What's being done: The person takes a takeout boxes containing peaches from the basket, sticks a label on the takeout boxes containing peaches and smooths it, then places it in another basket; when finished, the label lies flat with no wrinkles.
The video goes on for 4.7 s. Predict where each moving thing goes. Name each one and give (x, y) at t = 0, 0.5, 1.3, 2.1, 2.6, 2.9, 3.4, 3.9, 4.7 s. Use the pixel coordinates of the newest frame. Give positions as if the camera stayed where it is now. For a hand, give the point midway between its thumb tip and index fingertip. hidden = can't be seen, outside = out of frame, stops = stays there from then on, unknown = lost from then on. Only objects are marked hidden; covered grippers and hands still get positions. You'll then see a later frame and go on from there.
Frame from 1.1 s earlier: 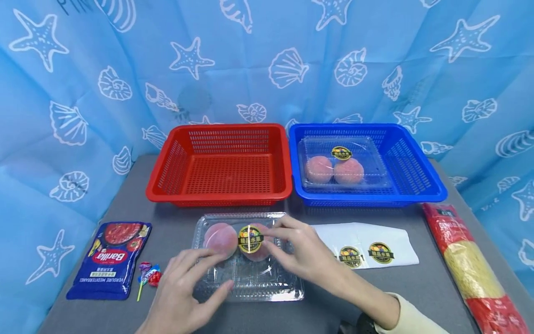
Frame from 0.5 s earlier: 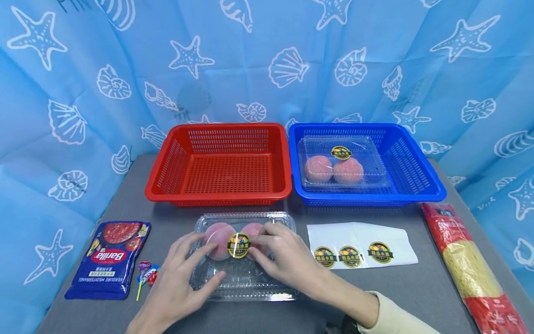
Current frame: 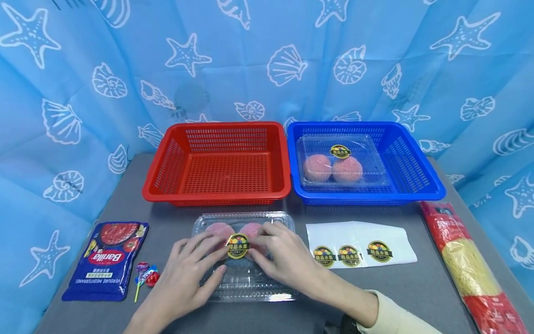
clear plastic takeout box with two peaches: (244, 256) (244, 256) (244, 256) (244, 256) (244, 256) (244, 256) (244, 256) (244, 256) (264, 272)
round black and gold fruit label: (238, 246) (235, 246) (238, 246) (237, 246) (238, 246) (238, 246) (238, 246) (237, 247) (254, 262)
left hand: (234, 259) (230, 255) (231, 257) (231, 254) (230, 256) (229, 257) (231, 261) (223, 269) (226, 282)
right hand: (252, 250) (234, 245) (249, 247) (248, 247) (257, 249) (262, 247) (287, 243) (404, 176) (424, 178)

